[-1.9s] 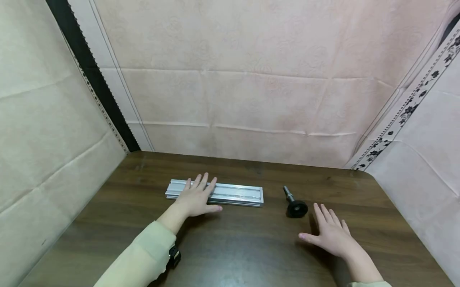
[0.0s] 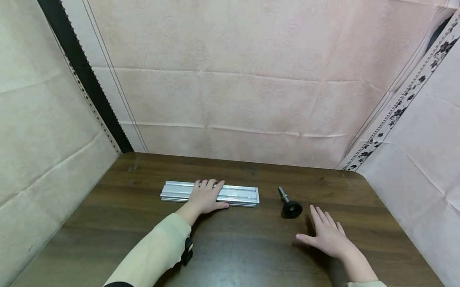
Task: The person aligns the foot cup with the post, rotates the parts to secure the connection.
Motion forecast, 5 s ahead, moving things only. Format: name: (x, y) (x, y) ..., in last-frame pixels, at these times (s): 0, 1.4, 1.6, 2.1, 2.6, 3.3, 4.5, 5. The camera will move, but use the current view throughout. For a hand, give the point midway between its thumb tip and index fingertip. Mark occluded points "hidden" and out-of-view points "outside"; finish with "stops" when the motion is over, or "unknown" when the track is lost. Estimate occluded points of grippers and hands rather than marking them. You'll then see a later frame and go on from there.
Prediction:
silver aluminum post: (211, 194) (212, 198) (213, 198) (218, 195) (224, 191) (228, 190) (224, 190) (224, 190)
right hand: (302, 221) (298, 218) (298, 216) (297, 212) (297, 211) (295, 206) (290, 208) (291, 208)

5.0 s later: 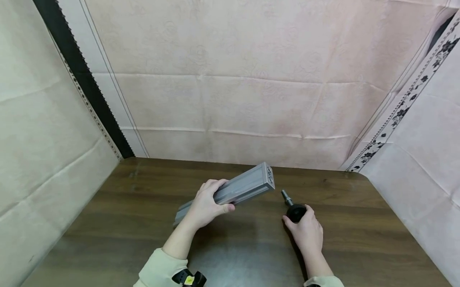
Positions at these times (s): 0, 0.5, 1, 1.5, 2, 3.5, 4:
black foot cup with threaded stem: (293, 208) (293, 208) (293, 208) (294, 208) (296, 206) (308, 179) (307, 172)
right hand: (295, 211) (294, 210) (293, 210) (295, 210) (296, 206) (313, 175) (311, 167)

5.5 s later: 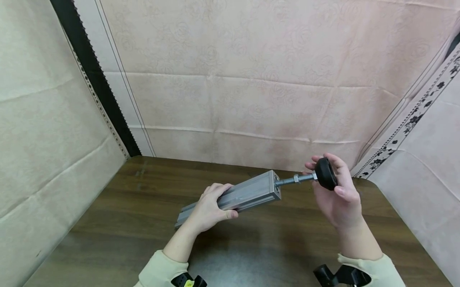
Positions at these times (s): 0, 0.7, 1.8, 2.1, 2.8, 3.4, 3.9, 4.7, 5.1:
silver aluminum post: (229, 199) (229, 200) (229, 203) (231, 208) (225, 210) (224, 209) stops
black foot cup with threaded stem: (316, 176) (316, 177) (317, 184) (319, 188) (315, 195) (315, 200) (314, 194) (313, 201) (312, 199)
left hand: (236, 201) (236, 201) (237, 203) (241, 208) (244, 210) (242, 209) stops
right hand: (327, 170) (326, 171) (322, 175) (324, 178) (318, 186) (324, 200) (322, 193) (325, 203) (320, 199)

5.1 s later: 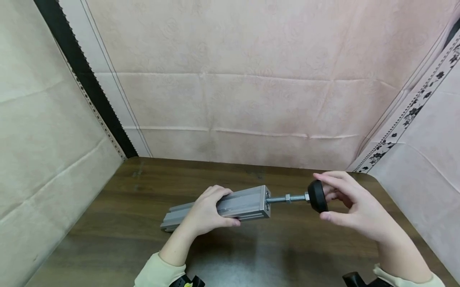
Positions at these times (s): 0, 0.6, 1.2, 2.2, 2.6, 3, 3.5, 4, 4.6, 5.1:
silver aluminum post: (217, 209) (218, 210) (215, 210) (212, 212) (210, 212) stops
black foot cup with threaded stem: (308, 197) (310, 201) (308, 199) (307, 204) (305, 208) (304, 208) (304, 209) (302, 207) stops
right hand: (316, 197) (318, 204) (319, 203) (314, 204) (310, 210) (310, 206) (313, 212) (314, 208) (307, 204) (306, 206)

